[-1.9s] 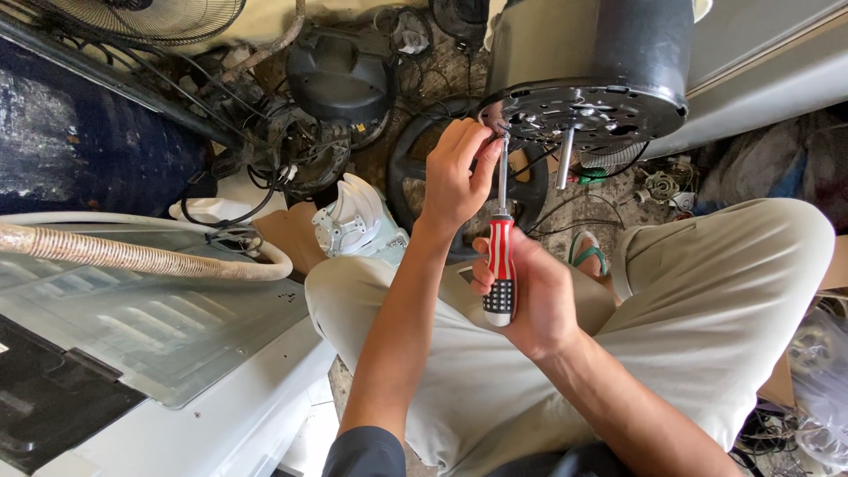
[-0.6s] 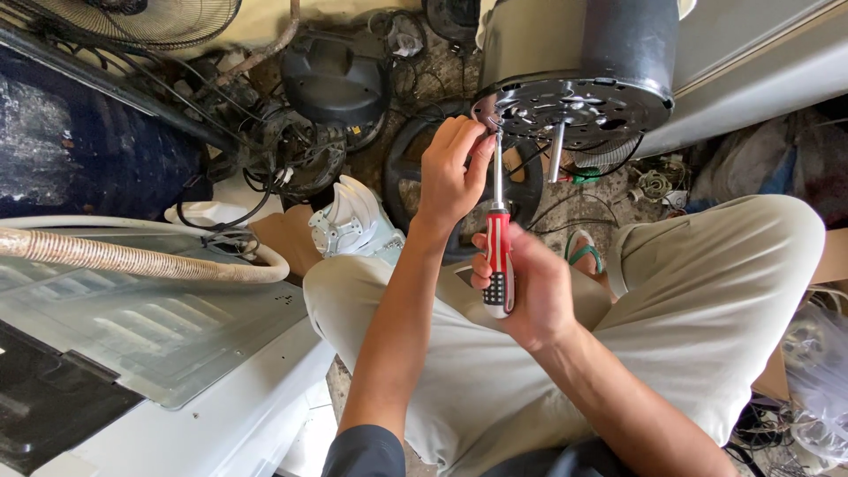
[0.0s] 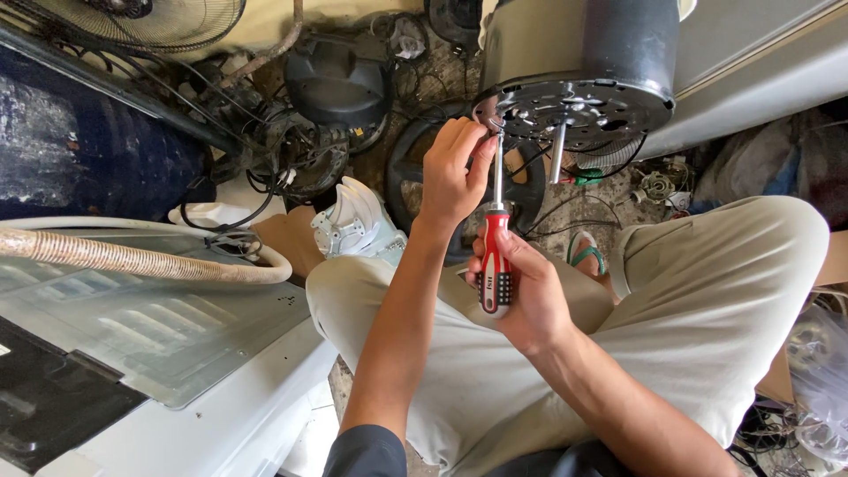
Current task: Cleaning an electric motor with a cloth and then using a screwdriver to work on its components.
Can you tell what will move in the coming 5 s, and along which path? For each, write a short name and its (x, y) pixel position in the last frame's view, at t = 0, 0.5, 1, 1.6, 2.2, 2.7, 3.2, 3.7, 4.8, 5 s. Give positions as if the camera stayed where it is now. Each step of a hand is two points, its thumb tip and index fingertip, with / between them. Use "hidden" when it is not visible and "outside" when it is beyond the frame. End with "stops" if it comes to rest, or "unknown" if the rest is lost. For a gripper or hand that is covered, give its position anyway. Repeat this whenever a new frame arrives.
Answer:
left hand: (495, 136)/(491, 141) (493, 135)/(491, 142) (494, 135)/(492, 139) (495, 136)/(494, 142) (492, 135)/(489, 140) (464, 117)/(495, 131) (490, 132)/(494, 136) stops
right hand: (501, 229)/(479, 231) (499, 229)/(476, 234) (499, 230)/(480, 233) (514, 224)/(480, 232) (520, 226)/(487, 229) (503, 228)/(490, 243) stops

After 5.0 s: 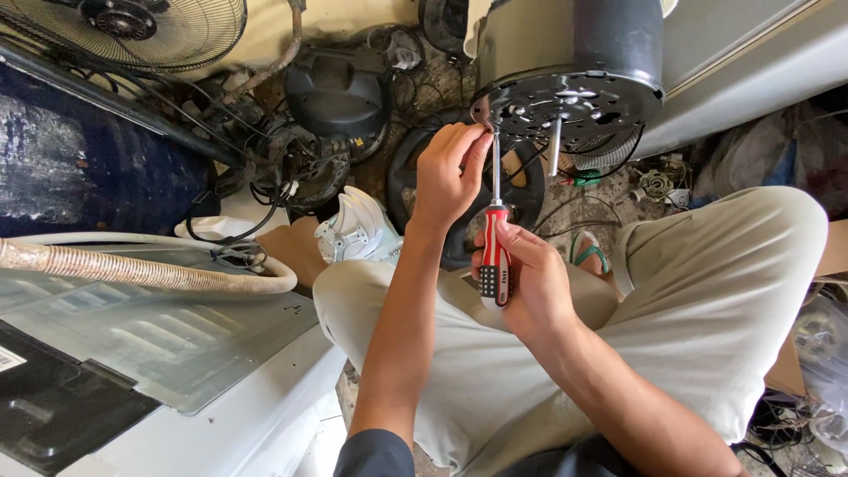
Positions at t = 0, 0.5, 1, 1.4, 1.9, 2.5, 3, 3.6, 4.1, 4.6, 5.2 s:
right hand: (501, 222)/(488, 231) (503, 213)/(484, 226) (514, 213)/(486, 221) (494, 225)/(481, 230) (496, 224)/(486, 231) (497, 225)/(488, 232) (497, 224)/(486, 230) (510, 219)/(481, 223) (506, 213)/(480, 213) (506, 217)/(477, 225) (491, 229)/(480, 223)

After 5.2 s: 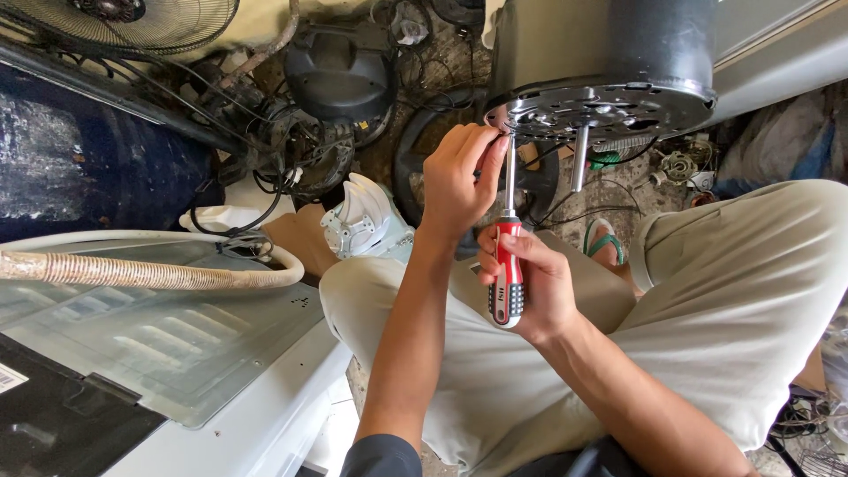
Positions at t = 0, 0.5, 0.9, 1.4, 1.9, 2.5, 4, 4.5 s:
screwdriver with red stars-and-stripes handle: (509, 238) (516, 238) (507, 238) (522, 234) (504, 237) (521, 233) (496, 220) (504, 224)
left hand: (506, 139)/(505, 138) (510, 137)/(508, 138) (506, 136)/(504, 142) (511, 132)/(506, 140) (507, 133)/(506, 141) (508, 133)/(506, 131) (515, 161)/(512, 195) (504, 135)/(504, 108)
right hand: (503, 237)/(491, 229) (532, 235)/(488, 219) (515, 230)/(486, 234) (543, 220)/(495, 217) (513, 236)/(486, 231) (538, 225)/(508, 229) (482, 250)/(471, 235) (515, 230)/(481, 225)

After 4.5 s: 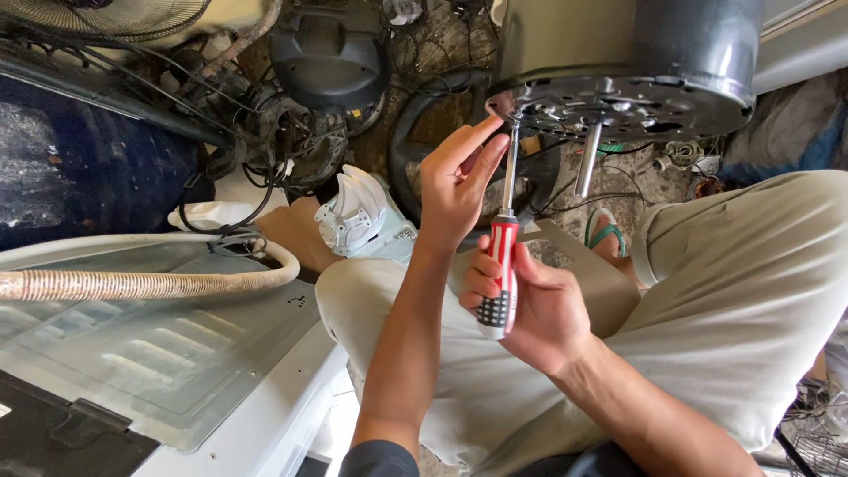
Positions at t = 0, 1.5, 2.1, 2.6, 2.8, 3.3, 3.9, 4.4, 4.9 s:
screwdriver with red stars-and-stripes handle: (504, 237) (515, 242) (521, 242) (513, 237) (505, 233) (509, 238) (514, 240) (501, 238) (507, 281)
left hand: (503, 142)/(503, 112) (509, 134)/(507, 111) (483, 121)/(483, 101) (500, 138)/(507, 135) (499, 138)/(508, 135) (510, 131)/(511, 108) (512, 136)/(510, 128) (515, 144)/(511, 134) (469, 142)/(478, 119)
right hand: (516, 245)/(479, 238) (517, 239)/(492, 244) (541, 236)/(507, 234) (513, 241)/(511, 225) (509, 236)/(503, 228) (519, 226)/(493, 223) (525, 234)/(493, 224) (505, 234)/(487, 227) (507, 260)/(482, 276)

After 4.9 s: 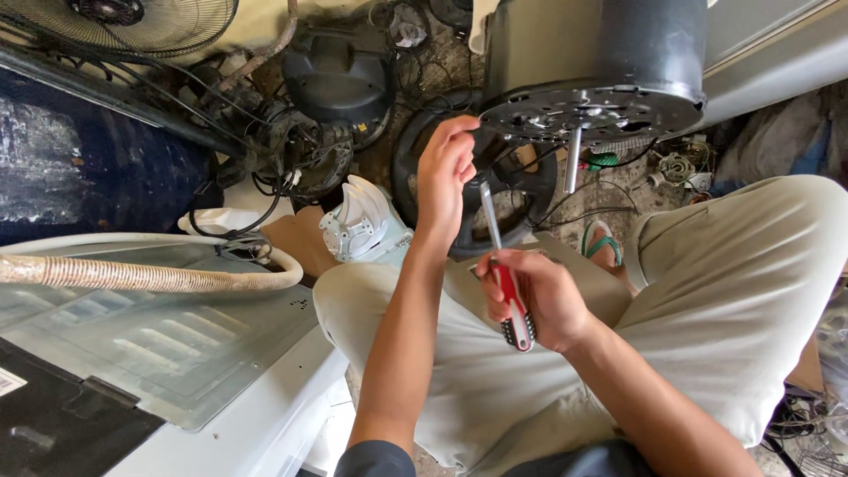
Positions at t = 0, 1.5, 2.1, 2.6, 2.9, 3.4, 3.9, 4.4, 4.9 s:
screwdriver with red stars-and-stripes handle: (504, 272) (503, 263) (508, 261) (563, 268) (582, 260) (591, 260) (595, 259) stops
left hand: (468, 143)/(476, 124) (417, 192)/(454, 160) (447, 191)/(456, 166) (505, 192)/(534, 175) (549, 165)/(563, 139) (563, 148)/(555, 135) (580, 152)/(561, 143) (553, 153)/(546, 143) (580, 217)/(611, 206)
right hand: (503, 252)/(480, 267) (485, 260)/(496, 288) (493, 257)/(498, 281) (556, 272)/(533, 260) (578, 268)/(561, 252) (586, 270)/(567, 254) (589, 267)/(572, 253) (591, 265)/(574, 251) (584, 259)/(571, 251)

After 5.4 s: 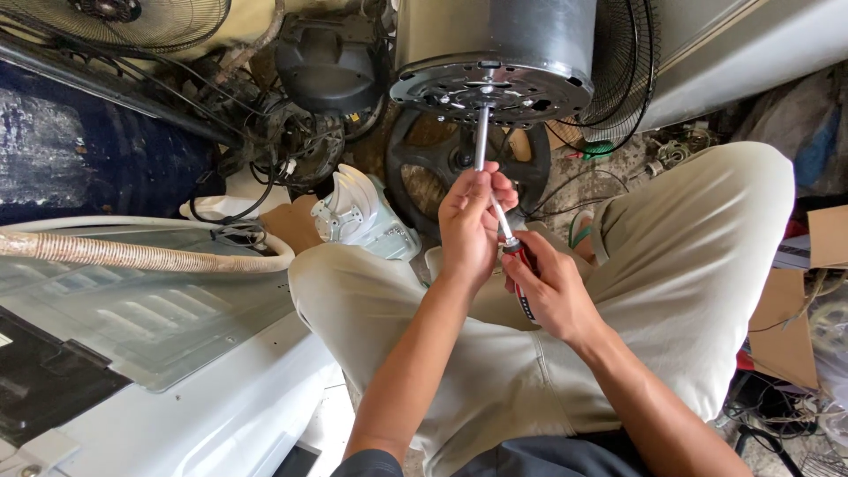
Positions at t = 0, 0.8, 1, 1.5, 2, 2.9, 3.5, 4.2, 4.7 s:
screwdriver with red stars-and-stripes handle: (511, 249) (457, 211) (433, 183) (451, 173) (452, 175) (500, 187) (501, 183) (503, 187) (519, 226)
left hand: (481, 177)/(494, 166) (437, 152)/(461, 186) (398, 127)/(431, 125) (428, 125)/(447, 157) (439, 134)/(457, 153) (503, 139)/(508, 150) (502, 127)/(509, 142) (505, 135)/(508, 150) (517, 173)/(532, 186)
right hand: (506, 257)/(500, 247) (524, 139)/(549, 113) (517, 126)/(520, 126) (518, 132)/(536, 113) (513, 128)/(533, 117) (526, 130)/(537, 122) (522, 129)/(541, 109) (521, 133)/(540, 110) (520, 244)/(519, 212)

